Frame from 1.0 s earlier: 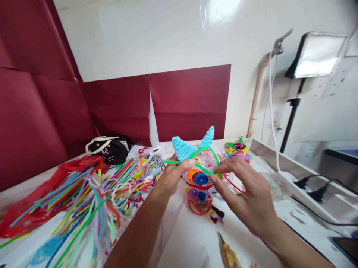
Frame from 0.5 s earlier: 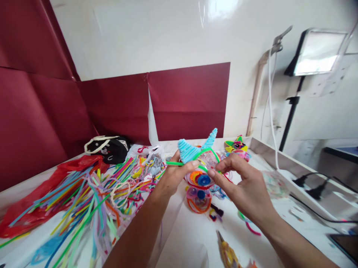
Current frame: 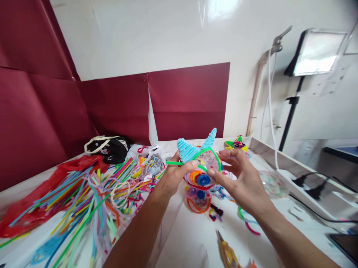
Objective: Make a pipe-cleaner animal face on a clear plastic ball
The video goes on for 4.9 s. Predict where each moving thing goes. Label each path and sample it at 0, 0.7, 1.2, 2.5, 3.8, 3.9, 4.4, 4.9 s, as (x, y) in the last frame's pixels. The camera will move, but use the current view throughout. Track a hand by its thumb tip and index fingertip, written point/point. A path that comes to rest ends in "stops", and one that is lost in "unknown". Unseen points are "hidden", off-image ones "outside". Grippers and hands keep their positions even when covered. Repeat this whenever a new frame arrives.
left hand: (195, 162)/(199, 154) (196, 165)/(197, 152) (196, 168)/(197, 155) (194, 166)/(198, 152) (194, 159)/(194, 150) (195, 159)/(194, 151) (196, 159)/(193, 162) (195, 158)/(191, 163)

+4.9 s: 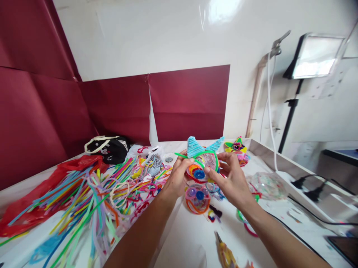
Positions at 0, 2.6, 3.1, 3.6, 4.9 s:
clear plastic ball with pipe-cleaner face and blue ears: (203, 163) (205, 166) (206, 167) (207, 169) (209, 170)
yellow hot glue gun: (227, 258) (250, 195) (243, 183) (245, 179) (242, 170)
left hand: (195, 159)/(190, 164) (195, 162)/(196, 154) (197, 163)/(196, 151) (198, 165)/(199, 155) (200, 165)/(201, 153)
right hand: (206, 167)/(217, 157) (247, 208)/(240, 213) (243, 195)/(242, 198) (242, 196)/(234, 184) (242, 185)/(236, 185)

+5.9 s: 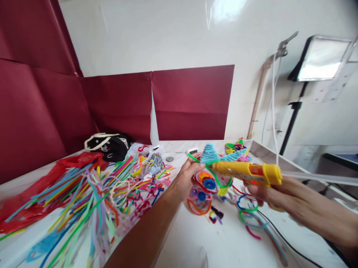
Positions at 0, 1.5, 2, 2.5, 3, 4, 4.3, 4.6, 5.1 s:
yellow hot glue gun: (252, 173) hidden hidden (230, 253) stops
left hand: (205, 165)/(204, 153) (205, 165)/(206, 154) (199, 160)/(201, 156) (203, 162)/(203, 156) (207, 165)/(205, 153) (208, 167)/(206, 153) stops

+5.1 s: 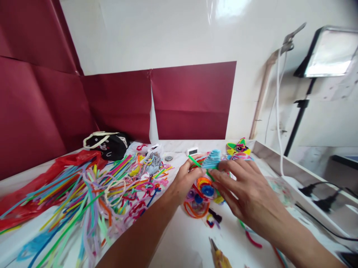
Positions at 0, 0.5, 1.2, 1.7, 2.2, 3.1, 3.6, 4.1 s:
clear plastic ball with pipe-cleaner face and blue ears: (209, 176) (210, 176) (208, 177) (207, 171) (203, 167) (207, 169) stops
left hand: (206, 169)/(207, 155) (208, 171)/(206, 155) (206, 173)/(206, 156) (193, 163)/(194, 160) (189, 161)/(193, 158) (193, 162)/(195, 157) (196, 164)/(199, 152) (196, 163)/(194, 159)
right hand: (217, 182)/(209, 175) (218, 182)/(210, 176) (218, 181)/(208, 175) (240, 162)/(242, 144) (233, 165)/(231, 151) (217, 170)/(225, 149) (211, 177)/(219, 164) (210, 176)/(219, 164)

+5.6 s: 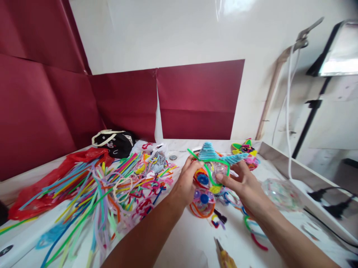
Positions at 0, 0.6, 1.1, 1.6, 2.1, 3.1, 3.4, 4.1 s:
clear plastic ball with pipe-cleaner face and blue ears: (212, 170) (211, 170) (202, 163) (197, 157) (198, 157) (201, 157) (199, 156) (202, 158)
yellow hot glue gun: (228, 261) (228, 261) (228, 261) (228, 261) (228, 261) (228, 261) outside outside
left hand: (204, 162)/(203, 157) (203, 164)/(200, 160) (193, 156)/(191, 156) (186, 152)/(189, 150) unknown
right hand: (219, 173)/(223, 162) (217, 173)/(221, 164) (225, 164)/(227, 154) (254, 216)/(261, 231) outside outside outside outside/(247, 265)

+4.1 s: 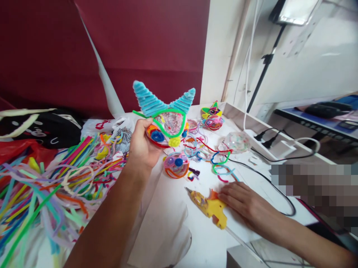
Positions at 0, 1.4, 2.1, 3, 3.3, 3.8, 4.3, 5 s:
clear plastic ball with pipe-cleaner face and blue ears: (167, 124) (164, 123) (153, 119) (126, 107) (138, 110) (169, 129) (177, 135) (178, 137)
yellow hot glue gun: (213, 207) (205, 199) stops
left hand: (153, 120)/(154, 119) (149, 118)/(149, 118) (133, 111)/(136, 110) (90, 93)/(107, 92) (116, 103)/(113, 92) (152, 123)/(151, 119) (164, 126)/(160, 123) (174, 131)/(166, 117)
right hand: (230, 204)/(214, 200) (256, 196)/(251, 194) (241, 184)/(242, 187) (230, 184)/(225, 184) (241, 192)/(244, 196) (233, 176)/(230, 172) (221, 156)/(220, 160) (194, 147)/(181, 132)

